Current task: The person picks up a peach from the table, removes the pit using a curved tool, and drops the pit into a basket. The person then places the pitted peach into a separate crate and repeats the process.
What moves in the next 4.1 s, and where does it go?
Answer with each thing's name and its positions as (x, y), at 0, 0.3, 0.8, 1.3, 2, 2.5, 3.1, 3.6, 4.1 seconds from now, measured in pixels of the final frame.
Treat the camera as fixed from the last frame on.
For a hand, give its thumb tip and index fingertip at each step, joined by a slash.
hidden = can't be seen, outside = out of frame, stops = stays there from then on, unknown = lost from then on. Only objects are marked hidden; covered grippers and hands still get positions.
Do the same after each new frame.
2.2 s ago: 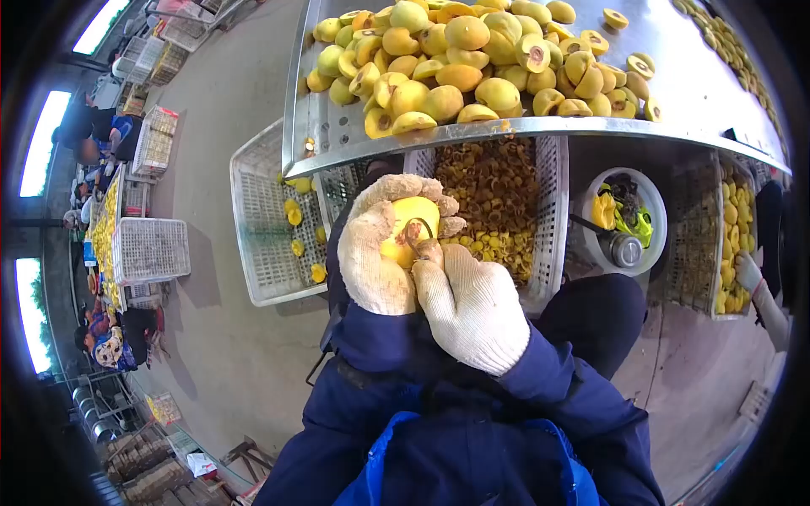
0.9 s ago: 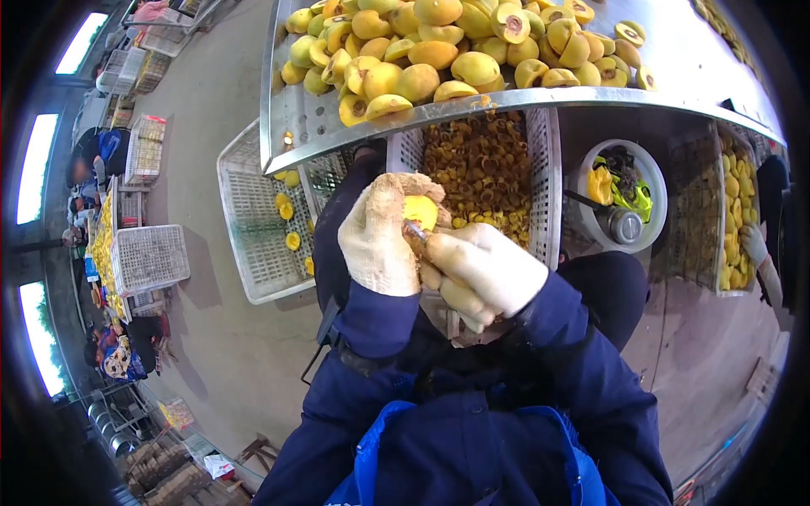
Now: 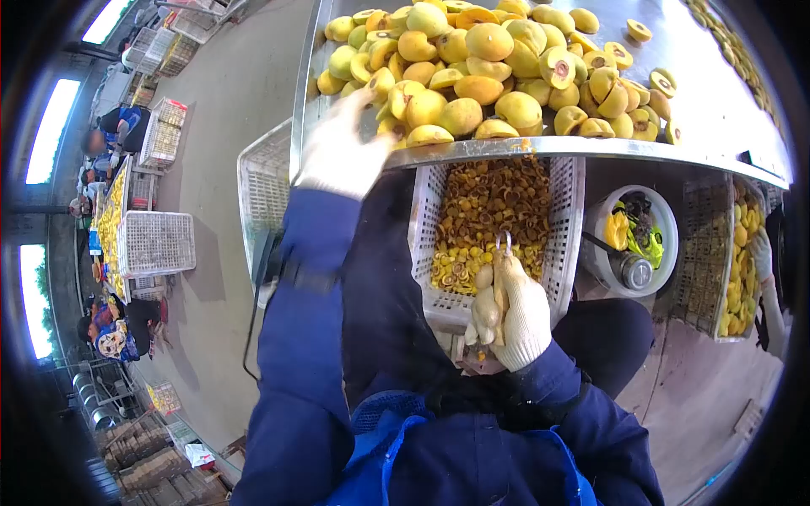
curved pitting tool: (501, 268) (491, 256) (462, 260) (458, 268) (471, 279) (452, 287) (462, 310) (501, 304) (499, 264)
yellow peach half: (391, 129) (390, 127) (427, 217) (438, 256) (460, 249) (452, 264) (459, 282) (449, 260) hidden
reddish-brown peach pit: hidden hidden (428, 221) (440, 260) (460, 256) (445, 273) (474, 276) (499, 277) hidden
left hand: (381, 135)/(366, 91) (394, 130)/(367, 109) (407, 224)/(412, 186) (405, 238)/(434, 217) (439, 230)/(458, 212) (428, 246)/(452, 236) (432, 269)/(461, 256) (419, 233)/(455, 228) (359, 139)/(342, 115)
right hand: (512, 256)/(482, 283) (498, 256)/(472, 285) (460, 288)/(462, 296) (458, 290)/(463, 295) (481, 269)/(466, 318) (467, 291)/(459, 335) (477, 292)/(470, 339) (522, 281)/(508, 325) (506, 257)/(479, 282)

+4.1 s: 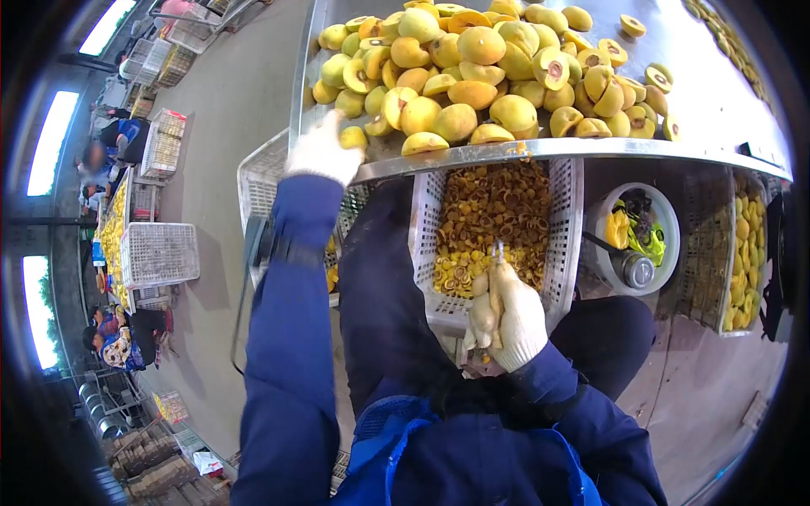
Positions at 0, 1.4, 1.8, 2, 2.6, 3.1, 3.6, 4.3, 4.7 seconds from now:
curved pitting tool: (497, 269) (468, 280) (463, 281) (459, 281) (478, 282) (471, 284) (477, 289) (472, 304) (470, 315)
greenish-yellow peach half: (352, 139) (447, 270) (453, 273) (457, 273) (471, 268) (478, 261) (476, 266) (474, 274) (474, 274)
left hand: (355, 147)/(337, 124) (407, 253)/(463, 228) (409, 254)/(458, 228) (399, 261)/(464, 236) (445, 245)/(476, 232) (455, 225)/(478, 211) (474, 214)/(489, 244) (482, 231)/(485, 256) (488, 252)/(485, 263)
right hand: (504, 262)/(478, 288) (463, 308)/(473, 309) (463, 294)/(468, 300) (460, 315)/(455, 291) (472, 308)/(464, 312) (480, 284)/(463, 324) (488, 286)/(477, 332) (481, 287)/(470, 333) (478, 291)/(468, 339)

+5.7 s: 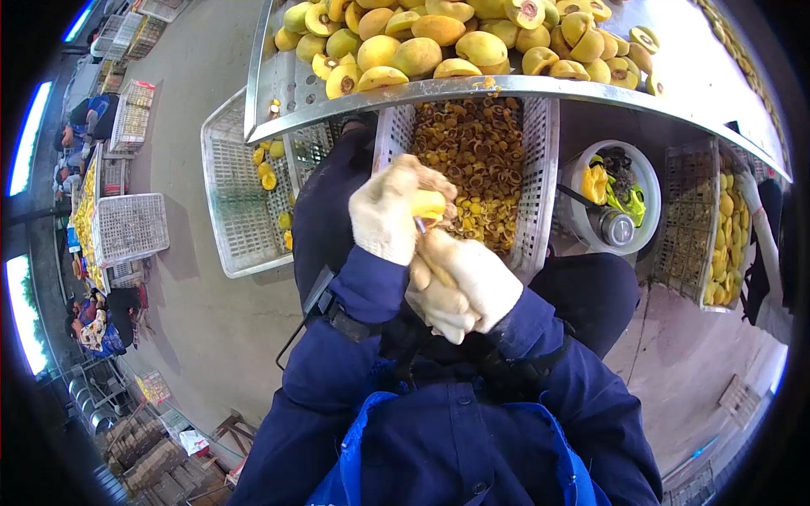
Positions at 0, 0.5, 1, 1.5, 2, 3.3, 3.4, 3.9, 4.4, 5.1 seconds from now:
curved pitting tool: (428, 247) (474, 232) (443, 198) (414, 208) (422, 211) (474, 229) (490, 212) (441, 182) (421, 203) (429, 207)
greenish-yellow peach half: (428, 205) (319, 182) hidden hidden hidden hidden hidden hidden hidden hidden
yellow peach half: (343, 82) (343, 82) (308, 72) (378, 173) (389, 196) (408, 204) (381, 195) hidden hidden hidden
yellow peach half with ragged edge: (325, 66) (325, 66) (325, 66) (325, 66) (325, 66) (325, 66) (325, 66) (332, 66) (418, 183) (413, 188)
reddish-brown peach pit: hidden hidden hidden (376, 173) (390, 199) (465, 198) hidden hidden hidden hidden
left hand: (400, 156)/(428, 178) (309, 146)/(312, 138) (309, 65)/(317, 54) (301, 136)/(376, 118) (345, 170)/(372, 145) (371, 143)/(415, 164) (351, 142)/(385, 154) (336, 72)/(321, 51) (362, 176)/(409, 138) (359, 158)/(403, 132)
right hand: (438, 228)/(425, 280) (487, 211)/(457, 246) (448, 208)/(428, 250) (413, 240)/(414, 257) (420, 232)/(428, 256) (497, 209)/(473, 250) (509, 203)/(474, 223) (446, 191)/(427, 233) (418, 237)/(415, 243) (424, 238)/(426, 242)

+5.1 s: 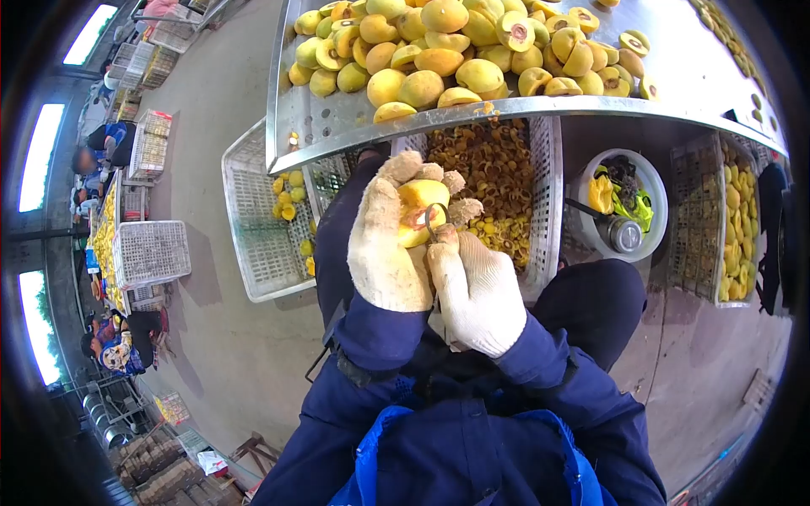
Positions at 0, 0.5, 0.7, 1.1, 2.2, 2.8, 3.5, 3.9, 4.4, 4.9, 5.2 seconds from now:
curved pitting tool: (438, 226) (435, 229) (441, 261) (442, 266) (474, 231) (440, 251) (472, 220) (456, 249) (464, 257) (461, 253) (459, 266)
yellow peach half with ragged edge: (421, 210) (431, 202) (416, 238) (422, 241) (432, 221) (420, 241) (424, 247) (419, 257) (426, 268) (429, 259) (436, 263)
left hand: (373, 186)/(410, 161) (395, 197)/(421, 171) (346, 183)/(428, 197) (413, 187)/(442, 205) (423, 230)/(448, 196) (421, 265)/(436, 211) (418, 263)/(421, 205) (419, 274)/(437, 221) (417, 295)/(449, 221) (421, 253)/(414, 189) (430, 257)/(416, 192)
right hand: (435, 254)/(437, 258) (447, 236)/(443, 288) (459, 240)/(459, 303) (459, 245)/(463, 305) (472, 241)/(470, 252) (444, 264)/(443, 255) (467, 236)/(484, 249) (471, 265)/(473, 249) (481, 256)/(482, 239) (481, 259)/(490, 249) (479, 272)/(483, 257)

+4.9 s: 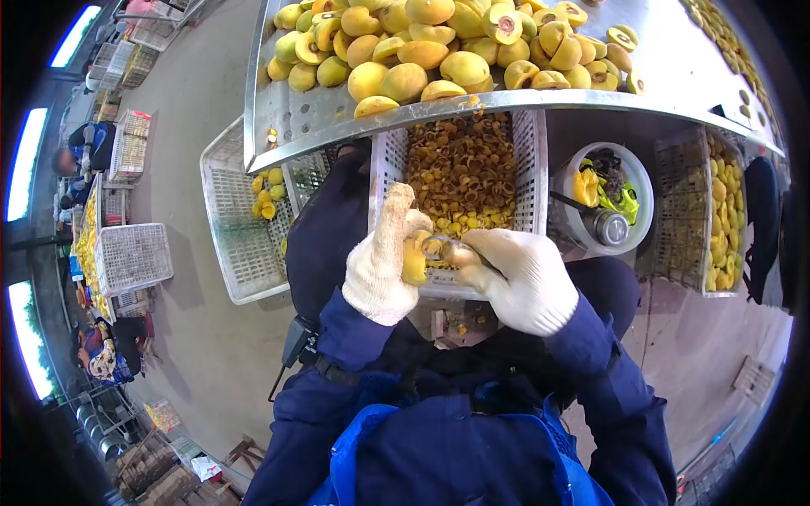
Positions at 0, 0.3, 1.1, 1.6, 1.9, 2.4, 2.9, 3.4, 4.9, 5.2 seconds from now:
curved pitting tool: (448, 250) (446, 265) (476, 218) (495, 209) (461, 222) (431, 279) (451, 246) (475, 217) (416, 221) (417, 223)
yellow peach half with ragged edge: (415, 258) (422, 262) (421, 271) (248, 246) (263, 282) (395, 276) (410, 257) (249, 201) hidden hidden
greenish-yellow peach half: (301, 77) (301, 77) (301, 77) (301, 77) (301, 77) (301, 77) (301, 77) (301, 77) (407, 205) (413, 204)
left hand: (406, 251)/(398, 186) (415, 256)/(400, 189) (424, 259)/(405, 201) (279, 259)/(269, 207) (269, 307)/(285, 234) (392, 285)/(422, 243) (403, 275)/(434, 212) (249, 175)/(238, 138) (364, 176)/(404, 170) (366, 182)/(405, 170)
right hand: (468, 257)/(478, 246) (467, 271)/(471, 255) (478, 246)/(495, 245) (489, 232)/(489, 232) (465, 240)/(460, 246) (446, 301)/(446, 308) (466, 261)/(476, 247) (476, 233)/(480, 230) (421, 251)/(414, 248) (422, 257)/(409, 241)

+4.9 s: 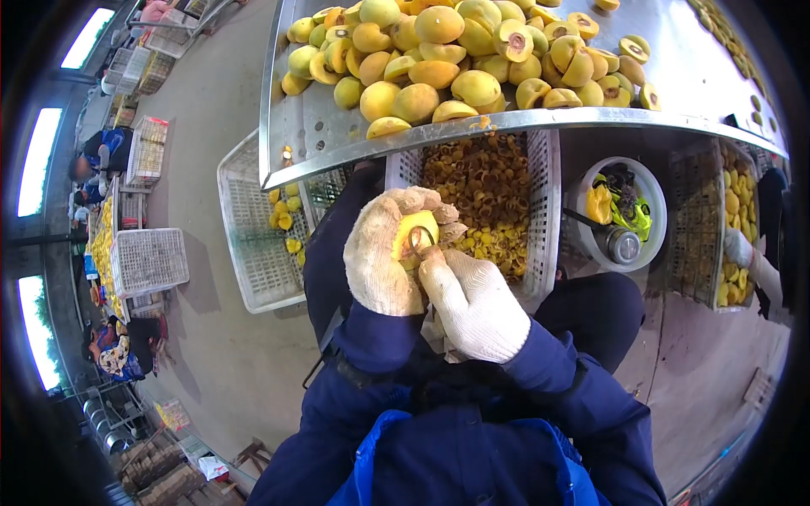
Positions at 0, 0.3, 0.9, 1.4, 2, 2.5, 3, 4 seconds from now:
curved pitting tool: (425, 248) (427, 249) (430, 254) (447, 266) (481, 261) (463, 222) (445, 230) (448, 218)
greenish-yellow peach half: (415, 235) (419, 235) (428, 236) (404, 230) (378, 224) hidden hidden hidden
round yellow peach half: (380, 101) (380, 101) (380, 101) (380, 101) (380, 101) (380, 101) (380, 96) (330, 109)
left hand: (374, 205)/(413, 198) (376, 212)/(414, 198) (389, 212)/(427, 203) (461, 211)/(461, 236) (319, 201)/(362, 186) (381, 101)/(363, 77) (371, 100)/(363, 85) (312, 88)/(322, 86)
right hand: (429, 277)/(423, 273) (431, 282)/(418, 266) (432, 274)/(425, 289) (455, 255)/(457, 303) (491, 246)/(466, 273) (469, 229)/(448, 261) (451, 237)/(433, 272) (455, 231)/(449, 243)

